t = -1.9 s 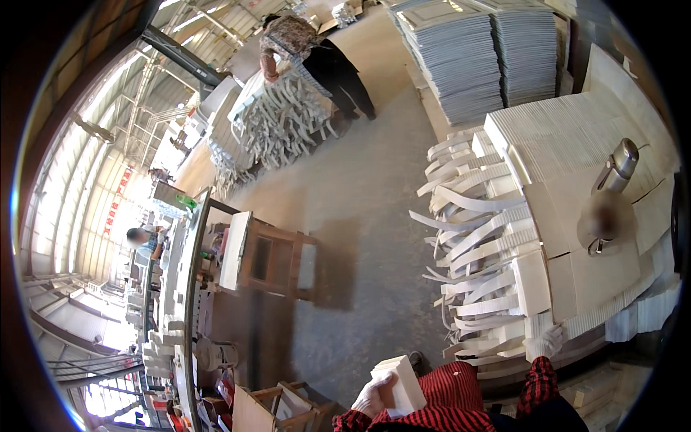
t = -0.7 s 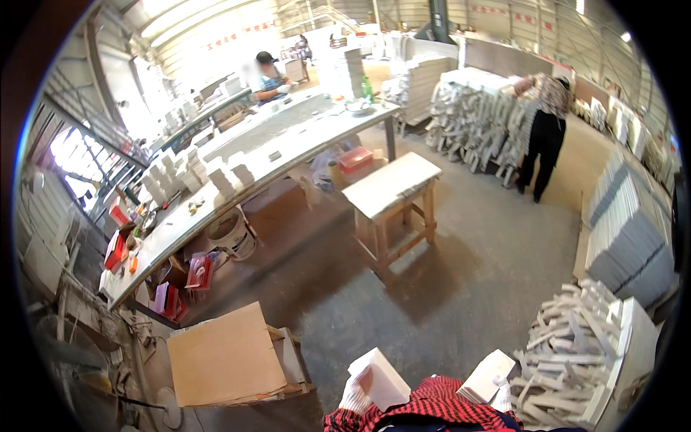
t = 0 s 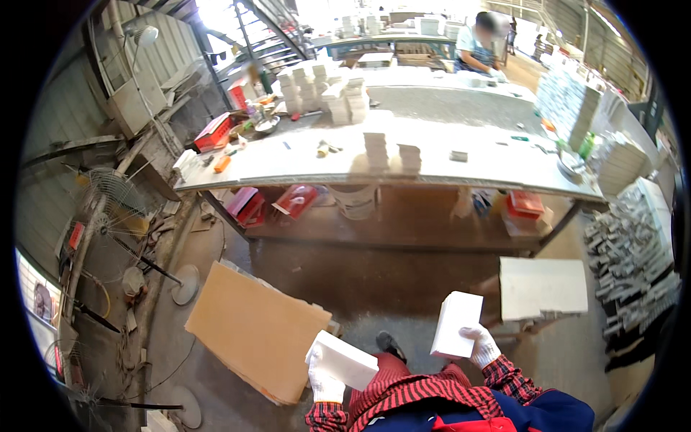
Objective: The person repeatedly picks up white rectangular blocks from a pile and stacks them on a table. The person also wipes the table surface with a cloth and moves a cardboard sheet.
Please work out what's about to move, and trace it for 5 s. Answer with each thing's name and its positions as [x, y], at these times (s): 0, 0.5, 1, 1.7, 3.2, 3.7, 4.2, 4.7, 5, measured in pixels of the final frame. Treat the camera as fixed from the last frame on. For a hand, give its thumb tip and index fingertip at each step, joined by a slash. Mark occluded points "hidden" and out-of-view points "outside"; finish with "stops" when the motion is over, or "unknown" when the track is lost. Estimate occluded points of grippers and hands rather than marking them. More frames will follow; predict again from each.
stack of white marble tiles: [344, 361] [314, 256] [267, 187] [264, 168] [260, 164] stops
stack of white marble tiles: [457, 325] [372, 222] [304, 163] [289, 163] stops
thin metal blade: [287, 145] [287, 145] [287, 145] [287, 145] [292, 143] [273, 133] [259, 136] [248, 138] [248, 138]
left hand: [311, 349]/[323, 340] [289, 252]/[300, 254] [256, 185]/[261, 190] [270, 163]/[267, 175] [256, 171]/[253, 167] stops
right hand: [461, 332]/[454, 318] [373, 223]/[369, 220] [304, 160]/[303, 165] [284, 158]/[298, 164] [302, 141]/[305, 141] [282, 128]/[286, 131] [256, 134]/[258, 135] [254, 137]/[257, 141] [276, 135]/[281, 141]

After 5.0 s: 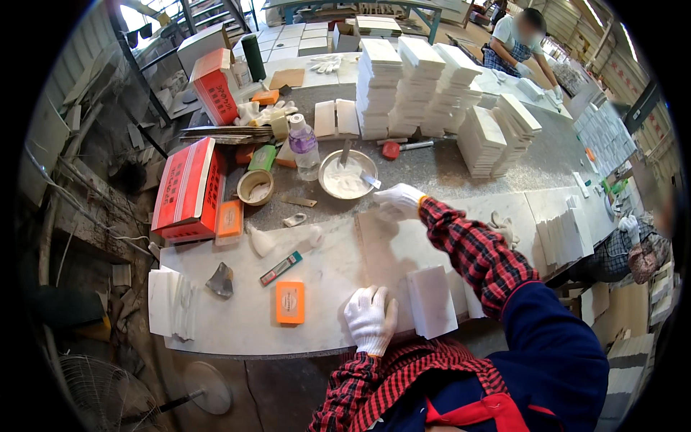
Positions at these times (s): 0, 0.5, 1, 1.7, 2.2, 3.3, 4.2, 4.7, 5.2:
metal bowl of white paste: [348, 175] [361, 176] [436, 219] [420, 216] stops
stack of grey-veined white tiles: [485, 131] [485, 131] [485, 131] [485, 131] [485, 131] [485, 132] [501, 141] [548, 159] [593, 178]
left hand: [394, 301]/[386, 291] [392, 300]/[385, 291] [382, 300]/[378, 293] [399, 298]/[378, 280] [429, 207]/[398, 187] [474, 125]/[476, 130] [478, 138]/[485, 141] [536, 150]/[537, 153] [590, 168]/[584, 168]
right hand: [372, 195]/[375, 202] [378, 182]/[379, 186] [448, 220]/[443, 223] [506, 238]/[496, 231] [522, 204]/[509, 200] [486, 136]/[475, 132] [507, 154]/[501, 145] [553, 164]/[545, 159] [598, 181]/[585, 174]

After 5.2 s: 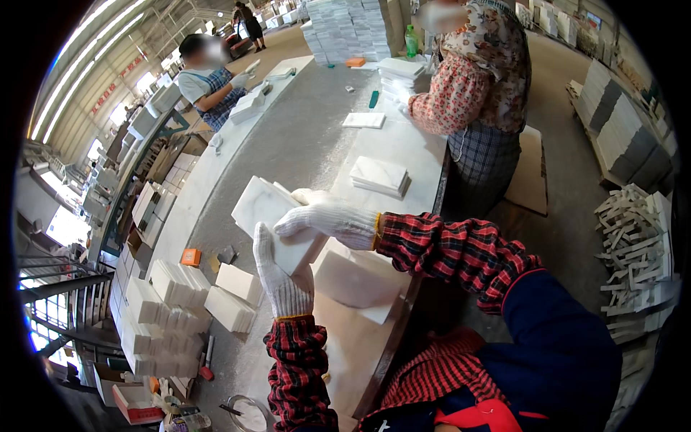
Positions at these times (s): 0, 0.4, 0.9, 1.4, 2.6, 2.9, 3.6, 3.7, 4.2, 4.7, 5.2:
stack of grey-veined white tiles: [278, 224] [352, 219] [374, 213] [337, 192] [291, 203] stops
stack of white marble tiles: [240, 284] [240, 284] [240, 284] [240, 284] [240, 284] [240, 284] [253, 273] [251, 276] stops
left hand: [257, 230]/[271, 213] [341, 219]/[337, 214] [368, 215]/[367, 208] [332, 192]/[321, 187] [277, 206]/[264, 221] [245, 282]/[244, 277] [236, 298]/[239, 298] [238, 300]/[238, 303] [239, 298]/[239, 301] [238, 297]/[238, 299] [236, 303]/[235, 302]
right hand: [280, 225]/[279, 217] [361, 214]/[349, 216] [386, 209]/[372, 211] [352, 184]/[335, 190] [293, 183]/[297, 168] [268, 198]/[270, 187] [251, 279]/[264, 262] [250, 282]/[263, 266] [247, 280]/[261, 271] [249, 285]/[265, 270] [240, 282]/[253, 280]

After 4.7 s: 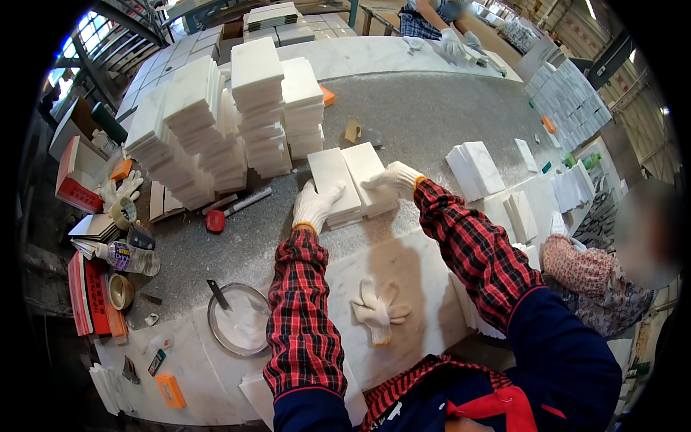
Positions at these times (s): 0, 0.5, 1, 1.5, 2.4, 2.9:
stack of white marble tiles: [368, 178] [364, 178] [389, 159] [498, 149] [492, 156] [492, 156]
left hand: [341, 185]/[323, 182] [333, 188]/[321, 182] [331, 188]/[320, 184] [329, 187]/[319, 185] stops
right hand: [362, 185]/[379, 186] [354, 173]/[356, 181] [382, 154]/[395, 159] [498, 138]/[491, 144] [326, 167]/[338, 183] [331, 170]/[339, 181]

